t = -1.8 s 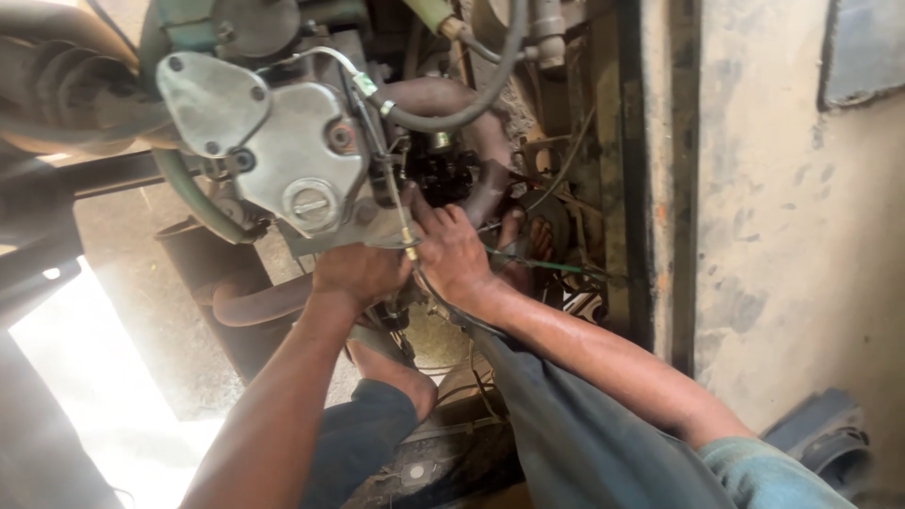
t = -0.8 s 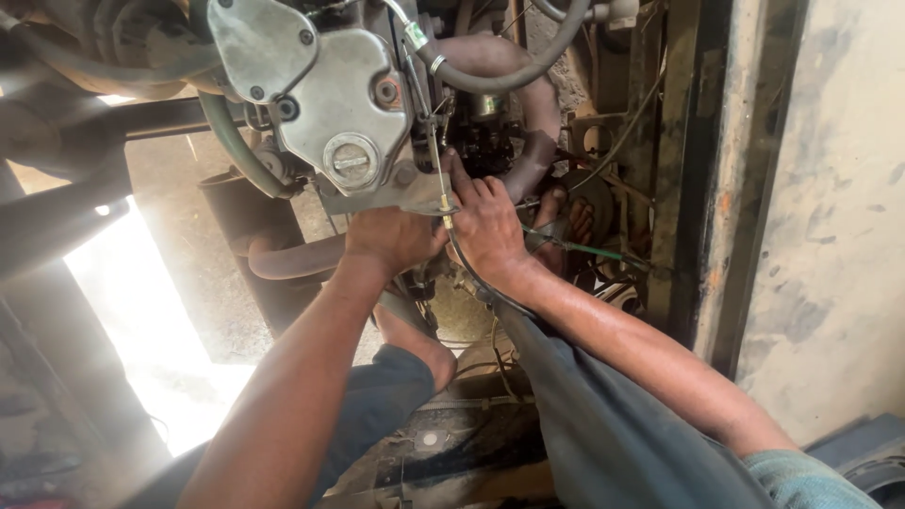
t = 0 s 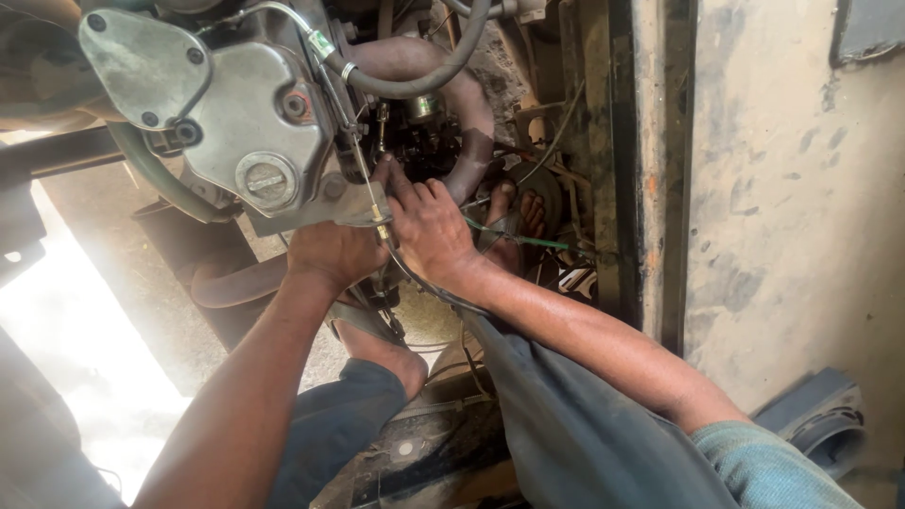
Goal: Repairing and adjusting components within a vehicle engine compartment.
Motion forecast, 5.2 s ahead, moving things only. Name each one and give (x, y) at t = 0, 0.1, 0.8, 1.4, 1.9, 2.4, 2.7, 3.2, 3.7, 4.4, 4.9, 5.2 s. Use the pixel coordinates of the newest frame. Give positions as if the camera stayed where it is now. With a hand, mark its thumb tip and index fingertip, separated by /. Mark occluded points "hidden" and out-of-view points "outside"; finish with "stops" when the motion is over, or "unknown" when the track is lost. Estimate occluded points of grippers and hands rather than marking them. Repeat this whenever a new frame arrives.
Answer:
left hand: (380, 230)/(382, 163) (380, 233)/(378, 170) (383, 230)/(376, 172) (383, 229)/(372, 198) (383, 226)/(372, 193) (387, 239)/(366, 251) (385, 241)/(372, 200) (395, 221)/(395, 157) (394, 224)/(394, 156) (389, 234)/(382, 164) (391, 231)/(389, 163) (376, 238)/(356, 209)

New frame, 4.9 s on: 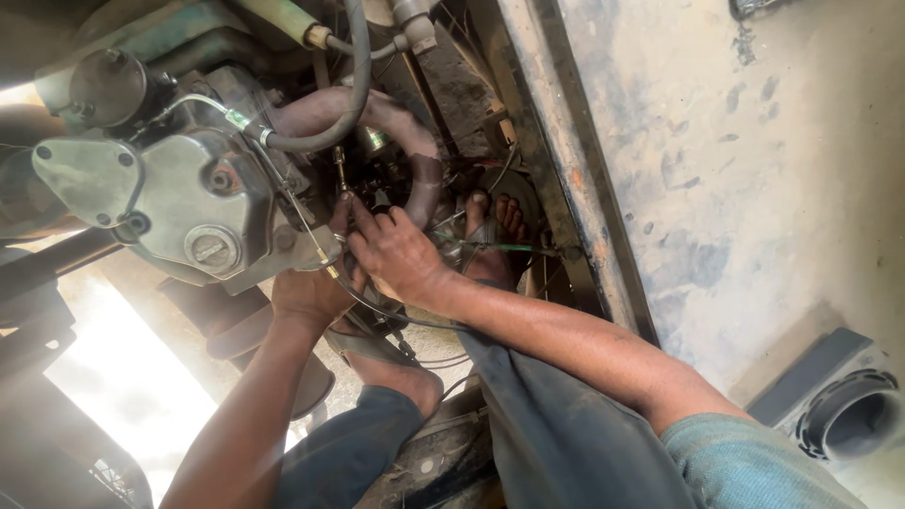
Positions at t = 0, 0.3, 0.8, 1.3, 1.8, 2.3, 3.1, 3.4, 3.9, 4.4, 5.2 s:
left hand: (361, 259)/(344, 197) (359, 266)/(337, 243) (365, 265)/(352, 202) (353, 259)/(336, 200) (359, 267)/(340, 262) (365, 267)/(346, 226) (361, 265)/(345, 250) (364, 265)/(345, 251) (362, 270)/(340, 287) (361, 265)/(344, 223) (362, 261)/(344, 209)

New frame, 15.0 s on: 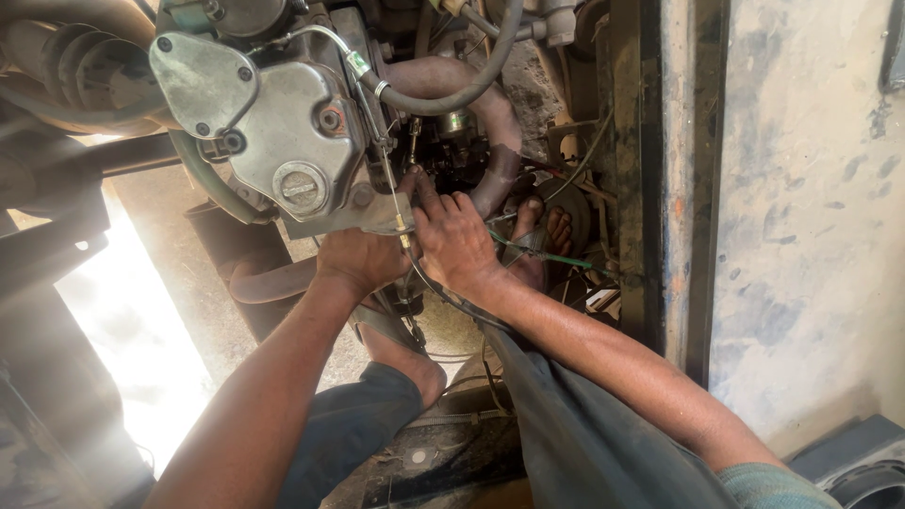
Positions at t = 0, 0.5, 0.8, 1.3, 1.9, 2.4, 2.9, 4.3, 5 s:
left hand: (415, 235)/(407, 176) (414, 236)/(405, 182) (412, 239)/(402, 197) (412, 238)/(404, 184) (412, 235)/(399, 206) (408, 239)/(402, 196) (412, 235)/(401, 208) (417, 233)/(412, 181) (420, 235)/(411, 174)

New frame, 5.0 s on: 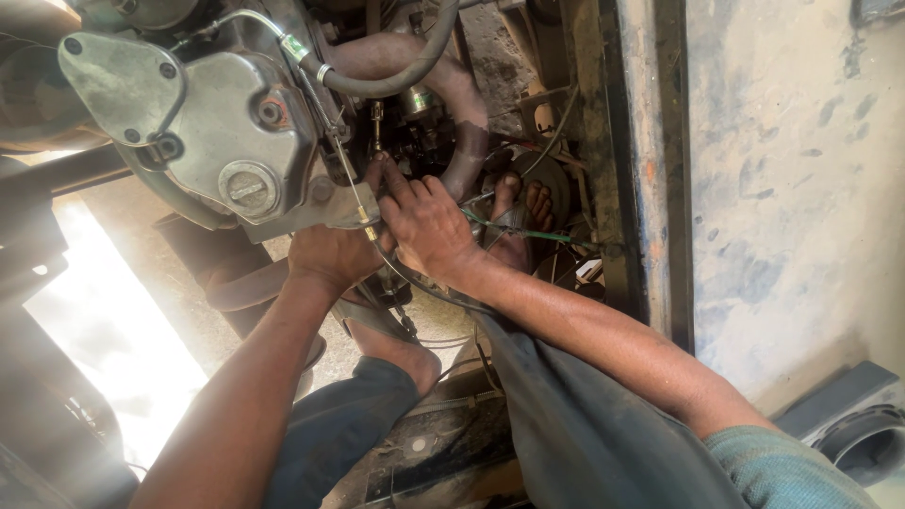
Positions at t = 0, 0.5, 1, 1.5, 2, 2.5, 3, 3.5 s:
left hand: (391, 224)/(374, 162) (392, 225)/(375, 164) (388, 230)/(368, 197) (389, 230)/(368, 201) (390, 231)/(368, 208) (390, 233)/(364, 233) (388, 230)/(367, 229) (362, 242)/(349, 230)

